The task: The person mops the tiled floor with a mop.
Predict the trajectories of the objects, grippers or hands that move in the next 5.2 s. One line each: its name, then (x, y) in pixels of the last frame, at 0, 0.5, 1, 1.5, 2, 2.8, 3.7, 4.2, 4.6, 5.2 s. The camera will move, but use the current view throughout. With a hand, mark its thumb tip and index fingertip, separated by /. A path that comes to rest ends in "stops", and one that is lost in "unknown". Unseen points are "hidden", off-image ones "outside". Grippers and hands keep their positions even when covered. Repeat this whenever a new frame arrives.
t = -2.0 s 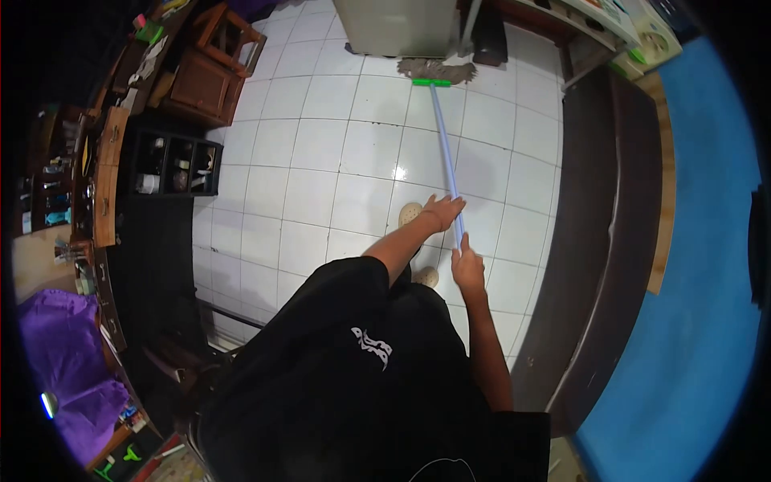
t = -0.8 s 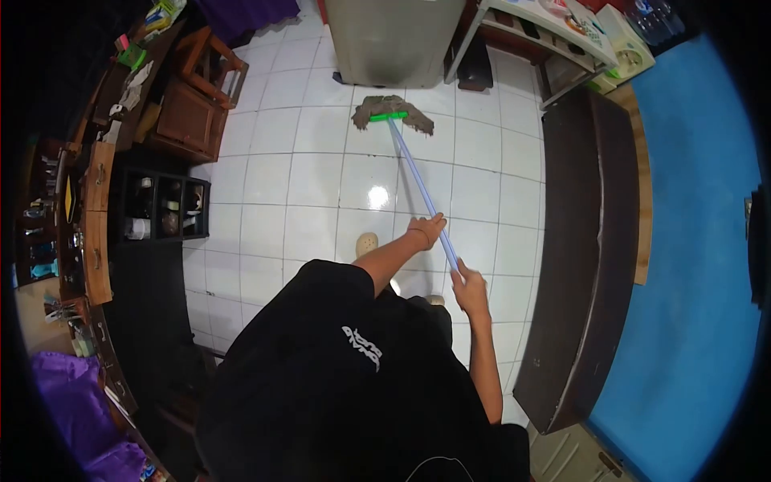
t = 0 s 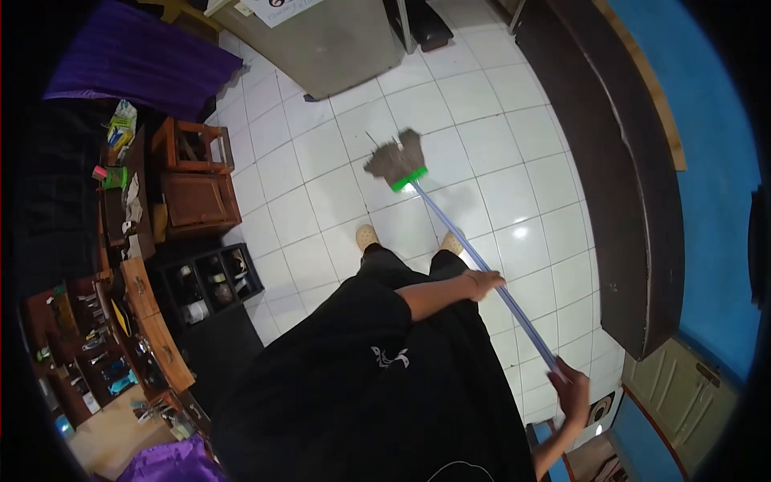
string mop with pale blue handle and green clamp: (469, 249) (391, 227) (316, 173) (376, 278) (313, 248) (259, 210) (232, 176) (224, 121) (248, 182) (287, 257)
left hand: (483, 291)/(500, 284) (433, 274)/(440, 269) (334, 223)/(345, 203) (394, 323)/(411, 313) (346, 287)/(354, 278) (297, 245)/(304, 234) (255, 234)/(254, 226) (258, 273)/(258, 269) (283, 236)/(280, 213) (321, 294)/(330, 288)
right hand: (550, 374)/(559, 356) (470, 365)/(484, 356) (344, 251)/(353, 236) (423, 410)/(433, 393) (348, 372)/(359, 358) (287, 297)/(299, 283) (259, 237)/(267, 226) (245, 152)/(251, 152) (284, 251)/(289, 235) (296, 382)/(306, 370)

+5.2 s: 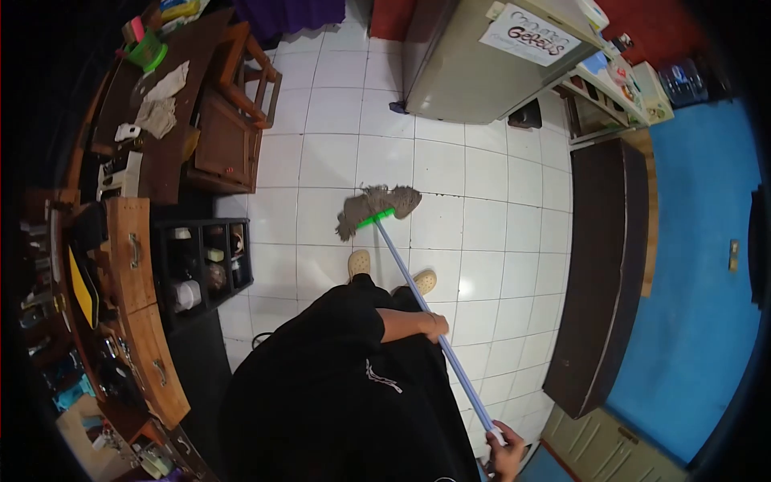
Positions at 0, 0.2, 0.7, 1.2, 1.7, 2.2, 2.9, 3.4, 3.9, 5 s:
string mop with pale blue handle and green clamp: (420, 299) (394, 244) (335, 122) (391, 225) (430, 305) (342, 219) (380, 274) (396, 290) (348, 268) (525, 345)
left hand: (432, 340)/(438, 335) (411, 286)/(415, 274) (340, 266)/(326, 248) (431, 288)/(439, 272) (445, 334)/(451, 326) (364, 233)/(368, 220) (394, 286)/(390, 275) (401, 297)/(398, 283) (343, 276)/(339, 261) (502, 355)/(506, 346)
right hand: (488, 433)/(495, 421) (459, 370)/(464, 359) (362, 186)/(367, 179) (463, 336)/(469, 318) (546, 419)/(538, 420) (444, 298)/(443, 294) (488, 378)/(493, 364) (500, 383)/(506, 371) (416, 339)/(421, 329) (541, 422)/(541, 417)

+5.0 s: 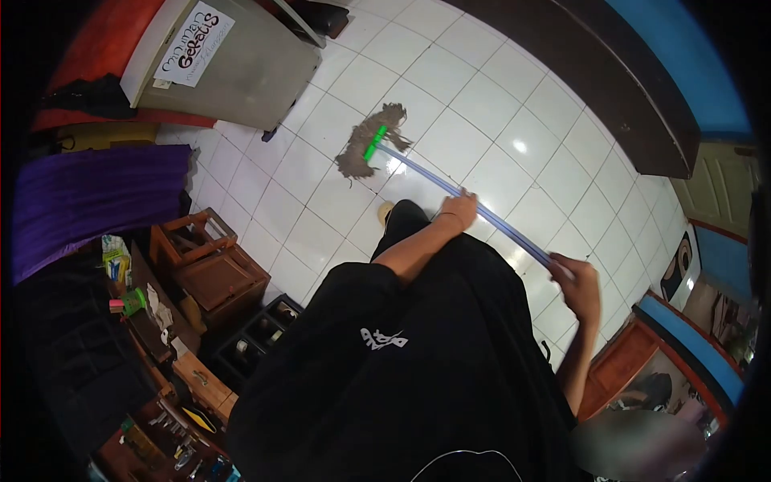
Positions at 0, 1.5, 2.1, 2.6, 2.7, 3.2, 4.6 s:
string mop with pale blue handle and green clamp: (448, 188) (503, 78) outside (520, 22) (542, 28) (517, 26) (536, 23)
left hand: (469, 212)/(467, 198) (557, 121)/(554, 111) (487, 39)/(467, 26) (549, 64)/(533, 54) (566, 70)/(556, 60) (547, 59)/(548, 58) (569, 66)/(560, 63)
right hand: (551, 265)/(551, 255) (640, 109)/(635, 113) (495, 20)/(487, 20) (635, 32)/(629, 33) (657, 41)/(655, 44) (638, 46)/(634, 48) (644, 15)/(638, 13)

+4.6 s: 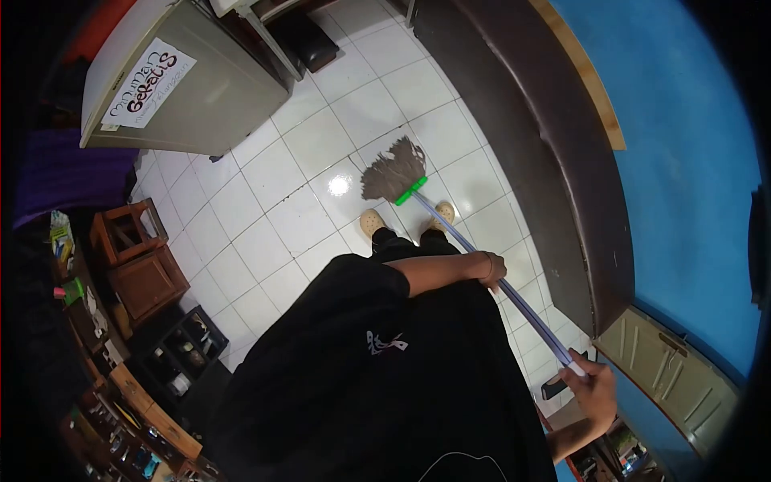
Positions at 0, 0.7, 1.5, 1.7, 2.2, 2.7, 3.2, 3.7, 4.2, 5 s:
string mop with pale blue handle and green clamp: (479, 258) (405, 182) (546, 213) (557, 237) (524, 181) (468, 68) (503, 91) (554, 151) (522, 110) (454, 8)
left hand: (490, 291)/(486, 280) (423, 209)/(424, 193) (563, 251)/(567, 236) (571, 277)/(567, 268) (546, 218)/(548, 212) (502, 119)/(500, 101) (532, 144)/(521, 118) (593, 218)/(587, 205) (566, 177)/(552, 171) (555, 140)/(541, 136)
right hand: (566, 372)/(573, 352) (493, 270)/(492, 254) (626, 280)/(624, 269) (636, 317)/(634, 306) (622, 267)/(618, 260) (539, 125)/(528, 105) (575, 148)/(568, 133) (640, 234)/(635, 223) (592, 195)/(585, 186) (490, 47)/(493, 57)

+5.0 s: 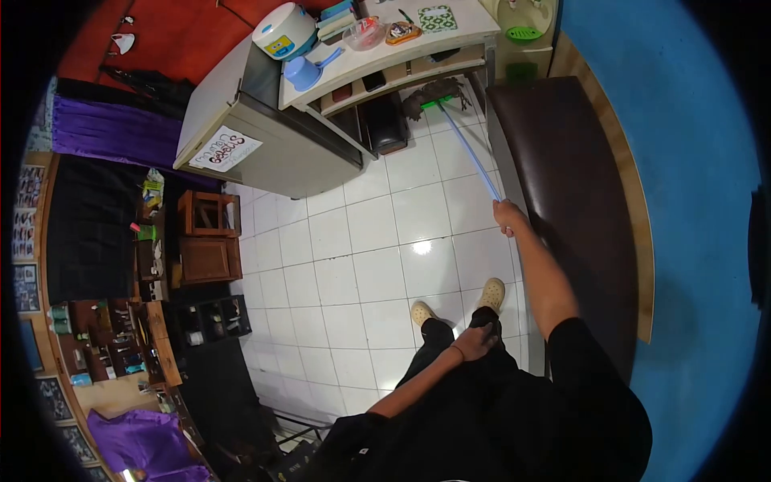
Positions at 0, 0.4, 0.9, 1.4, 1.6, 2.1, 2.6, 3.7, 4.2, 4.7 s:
string mop with pale blue handle and green clamp: (467, 148) (468, 194) (470, 323) (471, 262) (476, 206) (472, 137) (490, 267) (466, 180) (440, 175) (465, 327)
left hand: (496, 339)/(490, 327) (488, 344)/(485, 331) (479, 376)/(484, 362) (469, 356)/(468, 341) (462, 348)/(459, 339) (473, 344)/(468, 340) (492, 354)/(491, 336) (474, 328)/(457, 300) (467, 351)/(453, 327) (470, 392)/(487, 370)
right hand: (493, 204)/(499, 214) (498, 273)/(505, 283) (473, 441)/(485, 431) (482, 359)/(493, 346) (489, 284)/(499, 269) (490, 193)/(496, 182) (512, 358)/(522, 339) (490, 241)/(494, 228) (464, 234)/(469, 221) (484, 430)/(495, 418)

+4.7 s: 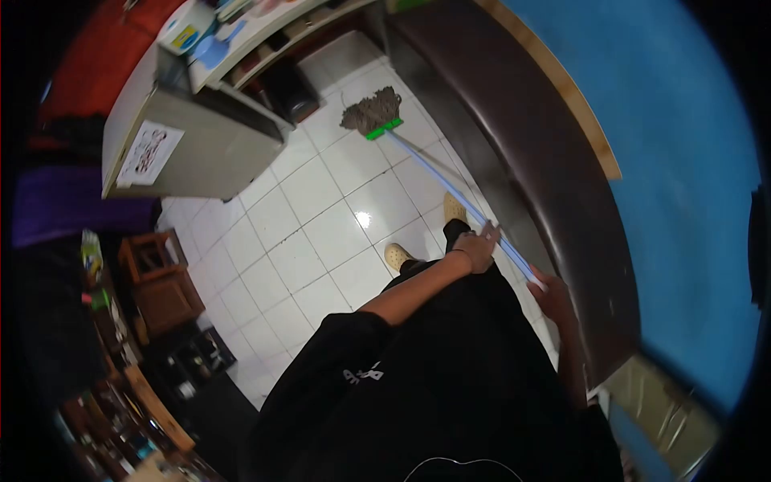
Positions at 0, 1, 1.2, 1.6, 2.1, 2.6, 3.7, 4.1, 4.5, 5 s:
string mop with pale blue handle and green clamp: (451, 189) (506, 178) (485, 141) (519, 214) (564, 328) (536, 271) (554, 311) (515, 284) (417, 211) (461, 257)
left hand: (491, 261)/(494, 230) (515, 257)/(515, 234) (516, 271)/(511, 252) (544, 297)/(540, 265) (554, 354)/(558, 348) (537, 308)/(540, 294) (561, 352)/(568, 344) (542, 320)/(542, 318) (462, 253)/(460, 238) (497, 298)/(498, 274)
right hand: (530, 285)/(533, 268) (530, 252)/(533, 238) (502, 201)/(502, 191) (550, 292)/(552, 278) (607, 421)/(615, 410) (589, 359)/(592, 353) (616, 404)/(614, 397) (603, 383)/(601, 376) (492, 279)/(488, 268) (518, 317)/(519, 305)

